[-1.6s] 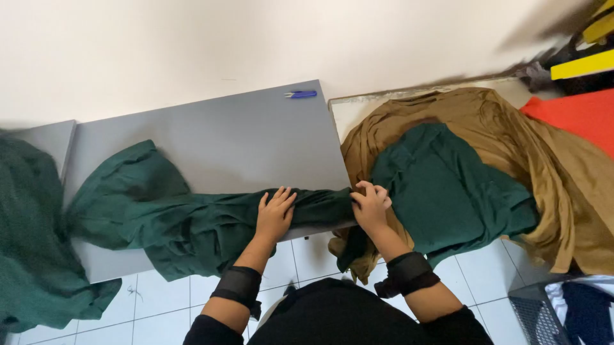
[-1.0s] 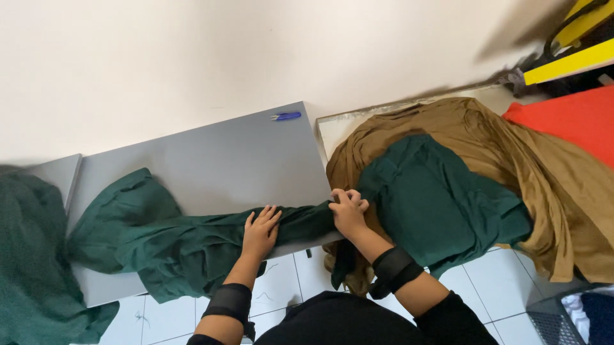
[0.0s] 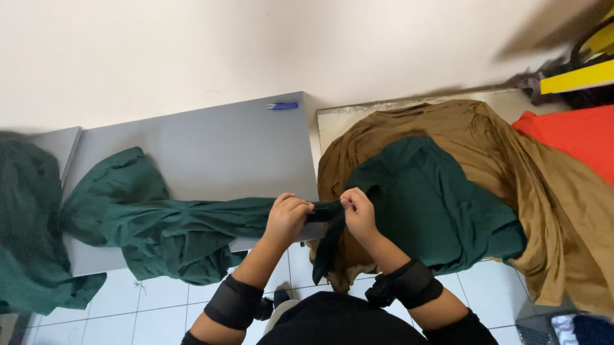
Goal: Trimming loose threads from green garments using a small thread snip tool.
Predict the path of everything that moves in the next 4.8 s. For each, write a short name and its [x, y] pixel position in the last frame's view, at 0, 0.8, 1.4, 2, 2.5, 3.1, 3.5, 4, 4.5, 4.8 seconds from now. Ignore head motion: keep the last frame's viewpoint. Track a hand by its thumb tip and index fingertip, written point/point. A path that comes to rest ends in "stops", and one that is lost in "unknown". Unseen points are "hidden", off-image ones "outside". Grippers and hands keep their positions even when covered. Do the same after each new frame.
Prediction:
dark green long-sleeve shirt: [175, 225] [179, 215] [173, 218] [169, 223] [165, 226] [193, 202] [200, 205] [190, 194] [182, 154] [184, 155]
left hand: [308, 212]/[310, 210] [312, 230]/[304, 194] [309, 225]/[301, 193] [310, 226]/[302, 193] [160, 229]/[155, 207] [126, 229]/[127, 211] [123, 216]/[117, 202] [87, 180]/[100, 180] [128, 227]/[127, 194] [105, 208]/[93, 198]
right hand: [340, 198]/[341, 201] [344, 215]/[341, 213] [346, 217]/[351, 208] [398, 191]/[397, 192] [311, 231]/[310, 192] [297, 68]/[308, 63] [263, 200]/[289, 185] [288, 124]/[289, 125] [260, 182]/[260, 178] [264, 193]/[261, 190]

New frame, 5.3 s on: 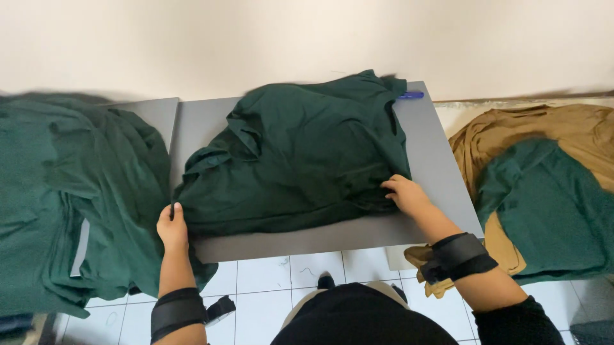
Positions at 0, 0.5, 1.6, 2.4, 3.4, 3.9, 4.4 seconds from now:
dark green long-sleeve shirt: [297, 161] [300, 159] [298, 156] [307, 181] [305, 175] [311, 172] [302, 179]
left hand: [177, 203]/[177, 203] [165, 208]/[169, 203] [142, 207]/[140, 206] [142, 216]/[144, 217] [141, 216]/[142, 216] [142, 215]/[142, 217] [138, 219]/[136, 220]
right hand: [387, 194]/[382, 185] [387, 191]/[384, 190] [412, 175]/[406, 170] [374, 240]/[367, 235] [381, 210]/[383, 209] [470, 185]/[469, 189] [406, 228]/[401, 218]

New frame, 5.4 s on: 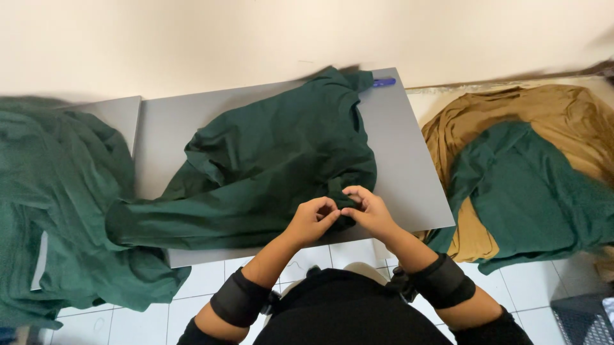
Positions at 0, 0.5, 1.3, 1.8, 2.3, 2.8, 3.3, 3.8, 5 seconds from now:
dark green long-sleeve shirt: [273, 172] [269, 171] [264, 177] [259, 170] [258, 172] [260, 168] [260, 170] [266, 164] [245, 167]
left hand: [338, 212]/[335, 211] [303, 207]/[303, 205] [281, 224]/[279, 213] [257, 215]/[260, 214] [324, 238]/[321, 223] [313, 234]/[314, 222] [303, 214]/[302, 211] [252, 211]/[254, 204] [350, 231]/[352, 220]
right hand: [345, 211]/[343, 192] [344, 204]/[346, 196] [328, 240]/[312, 232] [362, 202]/[360, 202] [340, 211]/[342, 209] [343, 214]/[341, 209] [337, 208]/[342, 214] [356, 204]/[356, 203] [365, 221]/[361, 214]

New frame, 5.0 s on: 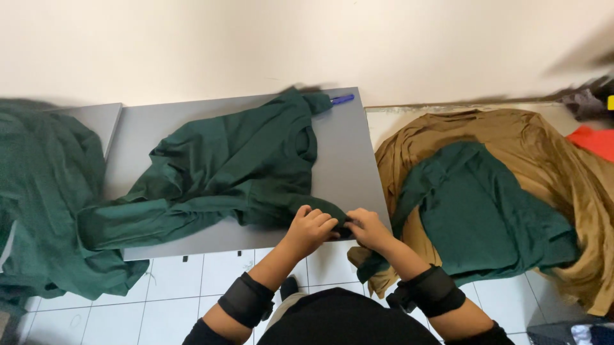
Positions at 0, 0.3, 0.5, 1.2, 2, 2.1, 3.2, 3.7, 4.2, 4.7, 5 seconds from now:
dark green long-sleeve shirt: [232, 172] [232, 175] [230, 174] [233, 176] [235, 168] [236, 170] [239, 163] [256, 178] [244, 171] [239, 169] [235, 169]
left hand: [331, 234]/[333, 223] [321, 214]/[322, 212] [318, 207]/[318, 208] [309, 188]/[312, 193] [307, 231]/[305, 218] [305, 228]/[304, 217] [350, 220]/[357, 212] [340, 220]/[356, 210] [336, 235]/[337, 203] [316, 221]/[314, 190] [316, 226]/[318, 195]
right hand: [348, 226]/[345, 219] [346, 220]/[344, 217] [340, 221]/[345, 210] [348, 226]/[344, 224] [337, 214]/[340, 209] [339, 215]/[341, 213] [370, 207]/[363, 208] [385, 211]/[387, 211] [377, 221]/[375, 214] [380, 218]/[373, 213] [351, 217]/[348, 210]

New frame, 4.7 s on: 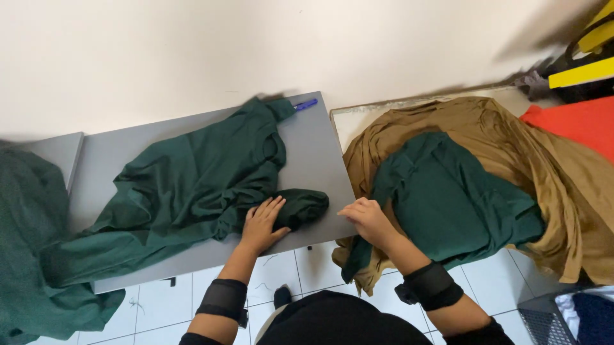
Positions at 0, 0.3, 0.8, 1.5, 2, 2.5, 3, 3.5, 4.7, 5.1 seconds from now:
dark green long-sleeve shirt: [201, 187] [197, 187] [196, 188] [200, 179] [196, 187] [199, 190] [207, 192] [220, 197] [205, 189] [201, 193]
left hand: [288, 230]/[283, 199] [288, 235]/[287, 203] [292, 238]/[287, 201] [296, 233]/[291, 199] [294, 234]/[287, 200] [287, 239]/[289, 206] [300, 241]/[297, 204] [326, 234]/[326, 213] [322, 242]/[322, 227] [321, 232]/[324, 220]
right hand: [349, 219]/[342, 215] [322, 222]/[318, 215] [369, 226]/[358, 218] [355, 235]/[349, 223] [347, 226]/[342, 218] [372, 217]/[373, 219] [360, 253]/[349, 245] [357, 233]/[354, 218] [328, 234]/[329, 229] [383, 222]/[387, 223]

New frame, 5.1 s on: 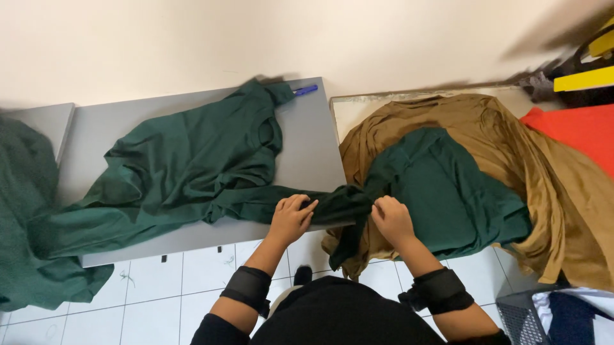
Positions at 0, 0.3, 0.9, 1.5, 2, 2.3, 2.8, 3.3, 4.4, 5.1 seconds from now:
dark green long-sleeve shirt: [194, 168] [194, 170] [197, 170] [196, 168] [195, 165] [199, 165] [200, 168] [200, 167] [239, 169] [264, 181]
left hand: [311, 214]/[316, 203] [311, 214]/[317, 201] [312, 215]/[318, 201] [312, 215]/[319, 202] [315, 212]/[321, 199] [316, 213]/[322, 200] [317, 214]/[323, 200] [317, 214]/[324, 201] [347, 252]/[359, 239] [315, 135]/[321, 131]
right hand: [373, 207]/[377, 208] [375, 205]/[375, 201] [345, 217]/[347, 208] [354, 211]/[350, 195] [381, 192]/[379, 188] [360, 212]/[366, 219] [382, 195]/[380, 194] [392, 189]/[398, 170] [400, 243]/[392, 226] [351, 226]/[342, 206]

